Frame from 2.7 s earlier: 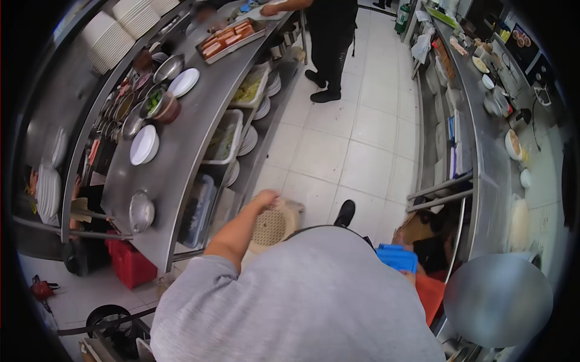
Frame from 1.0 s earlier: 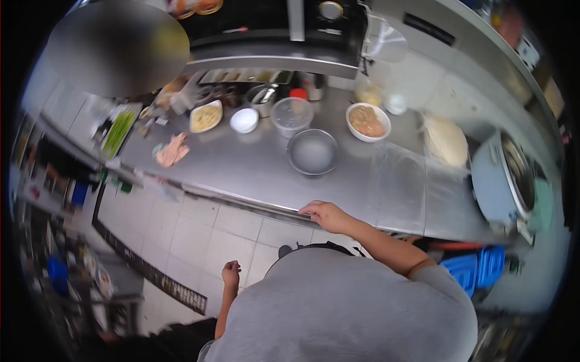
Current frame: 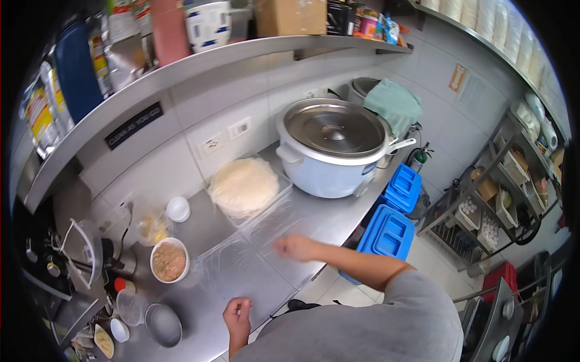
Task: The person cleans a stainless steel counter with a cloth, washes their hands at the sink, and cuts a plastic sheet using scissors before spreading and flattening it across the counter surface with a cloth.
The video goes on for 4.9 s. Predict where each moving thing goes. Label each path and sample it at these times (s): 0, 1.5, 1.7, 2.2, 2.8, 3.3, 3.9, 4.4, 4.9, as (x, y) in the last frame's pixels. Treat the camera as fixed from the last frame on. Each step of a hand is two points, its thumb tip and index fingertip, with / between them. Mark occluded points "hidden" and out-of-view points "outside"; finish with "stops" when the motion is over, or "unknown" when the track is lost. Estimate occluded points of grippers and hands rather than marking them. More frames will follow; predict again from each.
left hand: (246, 303)/(248, 304) (462, 233)/(459, 229) (466, 232)/(465, 229) (443, 271)/(441, 269) (437, 283)/(435, 281) (432, 278)/(431, 277) (430, 277)/(428, 276) (438, 267)/(437, 266) (429, 261)/(428, 260)
right hand: (281, 255)/(274, 248) (451, 301)/(449, 303) (441, 308)/(439, 313) (396, 333)/(391, 336) (370, 324)/(366, 324) (385, 331)/(380, 334) (387, 327)/(382, 330) (492, 338)/(490, 347) (441, 327)/(434, 334)

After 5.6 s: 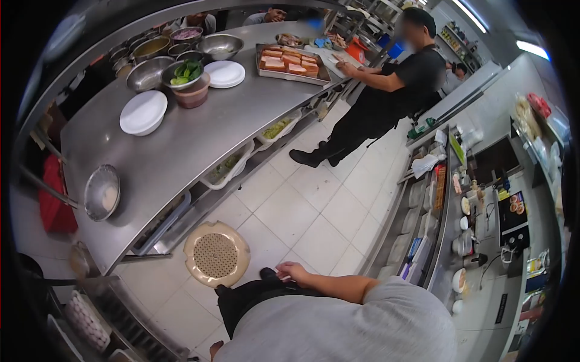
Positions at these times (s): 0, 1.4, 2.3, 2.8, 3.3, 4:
left hand: (223, 342)/(223, 343) (254, 343)/(254, 344) outside outside (294, 360)/(293, 356) outside
right hand: (279, 268)/(276, 269) (342, 276)/(341, 272) (266, 296)/(268, 292) (183, 330)/(181, 325) outside unknown

